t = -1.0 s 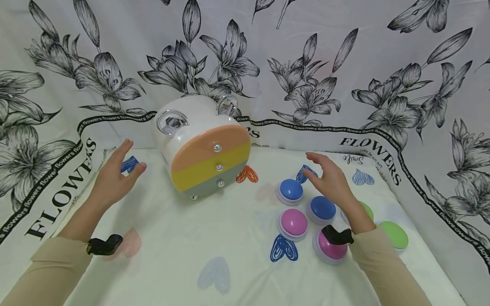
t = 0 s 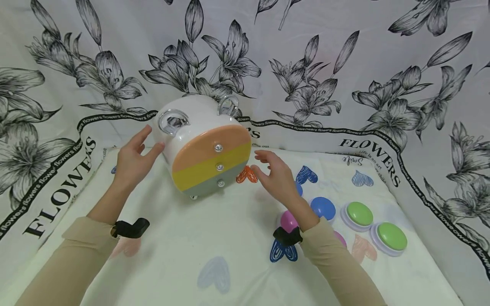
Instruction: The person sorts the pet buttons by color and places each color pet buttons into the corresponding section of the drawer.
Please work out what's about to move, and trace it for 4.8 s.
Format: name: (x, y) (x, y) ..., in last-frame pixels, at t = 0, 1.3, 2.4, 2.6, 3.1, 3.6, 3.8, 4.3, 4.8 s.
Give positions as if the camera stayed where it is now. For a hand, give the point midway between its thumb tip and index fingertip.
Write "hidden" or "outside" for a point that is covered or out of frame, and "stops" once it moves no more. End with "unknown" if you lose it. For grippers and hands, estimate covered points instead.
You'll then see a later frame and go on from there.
orange drawer with silver knob: (212, 144) (210, 145) (212, 149) (215, 152) (220, 158) (223, 165) (224, 167) (227, 171) (230, 174)
left hand: (148, 132) (163, 125) stops
right hand: (248, 159) (211, 150) (216, 152) (219, 155) (224, 162) (229, 169) (231, 171) (236, 176) (238, 181)

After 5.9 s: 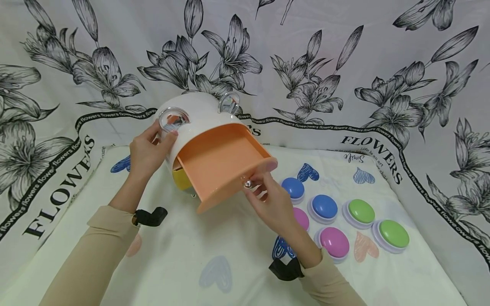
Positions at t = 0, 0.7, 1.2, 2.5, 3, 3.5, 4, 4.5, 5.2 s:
pink pet button: (334, 243) (334, 243) (334, 243) (334, 243) (336, 234) (332, 216) (323, 197) (314, 174) (294, 145)
right hand: (242, 186) (294, 194) (320, 215) (330, 243) (334, 236) (330, 216) (321, 195) (313, 173) (291, 144)

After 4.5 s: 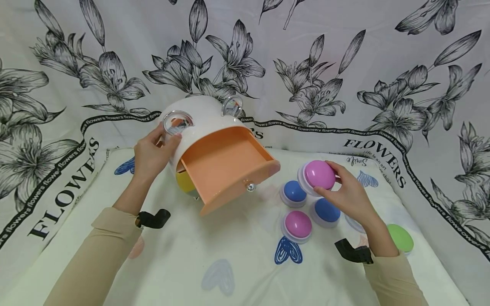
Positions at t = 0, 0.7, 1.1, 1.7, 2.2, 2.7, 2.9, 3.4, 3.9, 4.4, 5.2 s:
pink pet button: (318, 176) (297, 147) (275, 140) (236, 143) (215, 155) (206, 162) (205, 163) (204, 165) (205, 165) (210, 166) (210, 166)
right hand: (316, 175) (294, 146) (272, 140) (232, 143) (209, 154) (202, 161) (199, 162) (200, 163) (202, 165) (200, 159) (237, 148)

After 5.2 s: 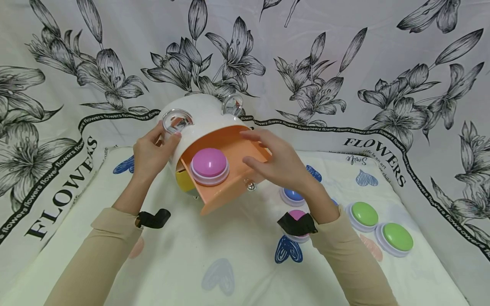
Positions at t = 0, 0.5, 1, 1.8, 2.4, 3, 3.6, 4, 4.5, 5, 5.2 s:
pink pet button: (296, 218) (296, 218) (296, 218) (296, 218) (302, 225) (303, 226) (307, 218) (309, 209) (311, 188) (309, 167) (305, 157)
right hand: (237, 148) (266, 161) (282, 182) (293, 215) (294, 223) (293, 224) (297, 216) (299, 205) (303, 184) (301, 163) (297, 153)

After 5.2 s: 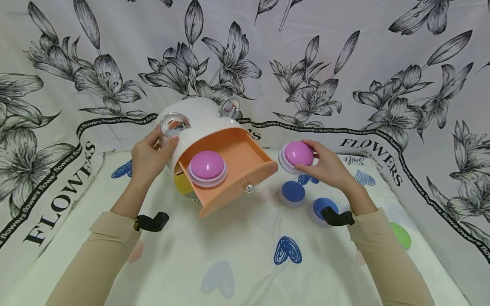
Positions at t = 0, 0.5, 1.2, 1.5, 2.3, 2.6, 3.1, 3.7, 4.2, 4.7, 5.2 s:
pink pet button: (297, 156) (284, 138) (256, 137) (246, 141) (238, 147) stops
right hand: (294, 154) (281, 136) (251, 136) (241, 139) (232, 144) (231, 146) (231, 148) (230, 143) (236, 135) (244, 136) (262, 145)

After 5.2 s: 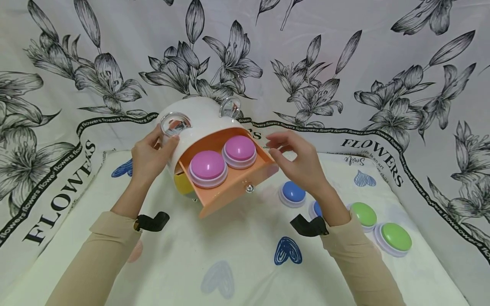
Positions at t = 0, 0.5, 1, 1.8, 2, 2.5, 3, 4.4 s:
orange drawer with silver knob: (234, 181) (234, 181) (234, 181) (234, 181) (235, 181) (234, 180) (228, 172) (212, 148)
right hand: (264, 145) (267, 167) (259, 186) (242, 189) (242, 188) (241, 185) (234, 176) (215, 152)

